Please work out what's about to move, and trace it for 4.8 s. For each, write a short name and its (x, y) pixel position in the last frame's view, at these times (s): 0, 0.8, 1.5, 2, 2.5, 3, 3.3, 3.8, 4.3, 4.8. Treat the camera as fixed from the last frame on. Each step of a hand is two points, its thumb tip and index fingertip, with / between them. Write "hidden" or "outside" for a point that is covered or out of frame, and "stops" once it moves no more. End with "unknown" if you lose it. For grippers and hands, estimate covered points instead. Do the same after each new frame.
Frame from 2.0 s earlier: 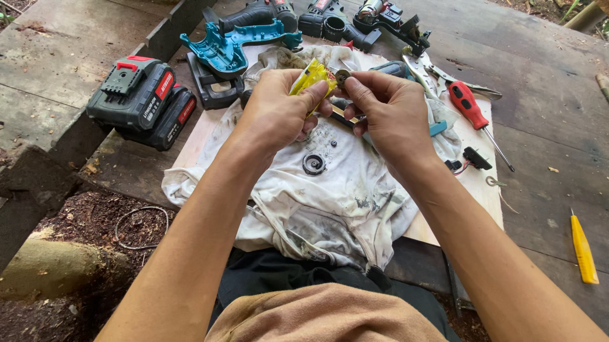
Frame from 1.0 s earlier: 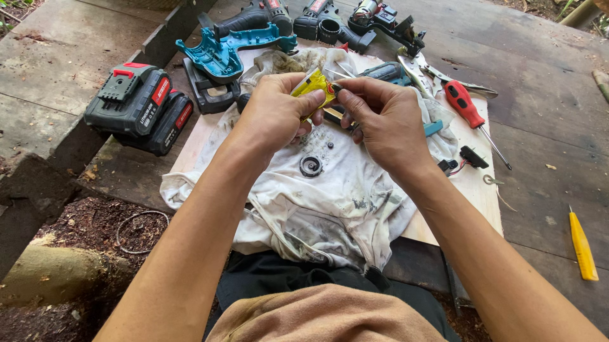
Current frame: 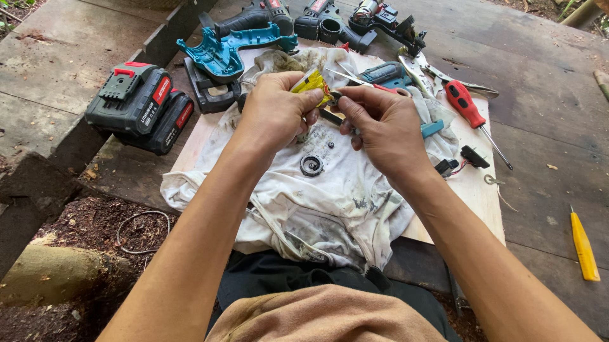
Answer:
yellow grease packet: (312, 85) (315, 87) (322, 136) stops
small metal gear: (336, 97) (337, 96) (347, 84) (343, 82) (338, 80) (339, 91) (343, 88) (340, 95) (344, 95) (344, 99)
left hand: (325, 88)/(330, 94) (329, 94)/(331, 93) (323, 109)/(322, 98) (333, 78)/(328, 83) (330, 80)/(322, 81) (330, 84)/(327, 86) (337, 83)/(333, 78) (336, 83)/(338, 95) (339, 87)/(343, 96) (345, 88)/(342, 106)
right hand: (341, 101)/(334, 95) (345, 100)/(336, 94) (358, 88)/(348, 86) (356, 87)/(348, 75) (354, 80)/(340, 78) (359, 84)/(344, 87) (360, 81)/(345, 86) (339, 104)/(343, 92) (345, 102)/(347, 89) (347, 111)/(349, 97)

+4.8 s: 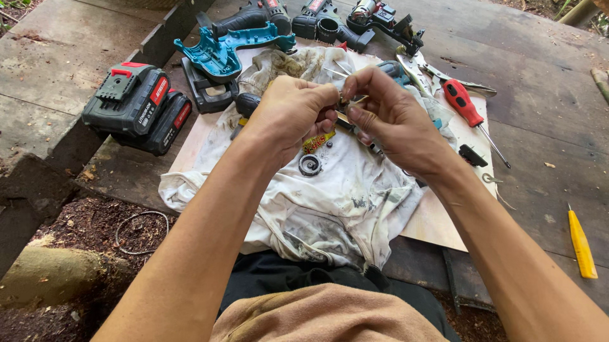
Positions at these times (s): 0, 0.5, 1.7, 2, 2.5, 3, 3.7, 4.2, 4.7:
small metal gear: (342, 100) (332, 71) (320, 75) (320, 77) (315, 83) (315, 87) (320, 89) (331, 92) (328, 91)
left hand: (342, 88)/(339, 106) (327, 68)/(328, 61) (315, 72)/(311, 70) (314, 80)/(309, 76) (309, 81)/(310, 74) (307, 83)/(309, 78) (311, 85)/(317, 78) (320, 92)/(326, 94) (325, 89)/(326, 100)
right hand: (345, 112)/(346, 98) (364, 85)/(337, 91) (358, 80)/(329, 92) (361, 90)/(331, 92) (352, 89)/(329, 83) (343, 93)/(325, 85) (349, 90)/(340, 78) (338, 94)/(353, 69) (332, 101)/(347, 61)

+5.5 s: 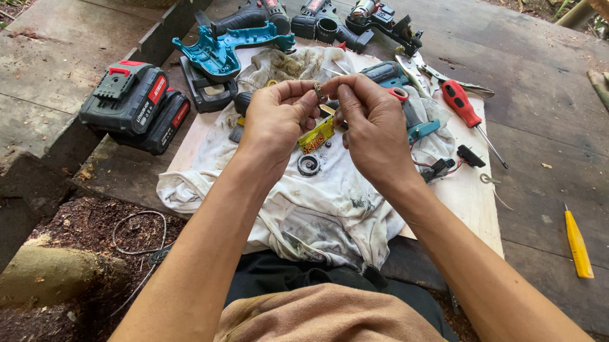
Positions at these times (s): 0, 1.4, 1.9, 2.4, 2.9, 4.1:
left hand: (316, 92)/(321, 89) (305, 81)/(316, 93) (307, 85)/(319, 94) (314, 90)/(324, 98) (317, 94)/(322, 99) (297, 95)/(301, 103)
right hand: (339, 89)/(323, 92) (335, 94)/(321, 89) (336, 93)/(321, 81) (341, 93)/(326, 85) (339, 101)/(324, 100) (316, 115)/(328, 99)

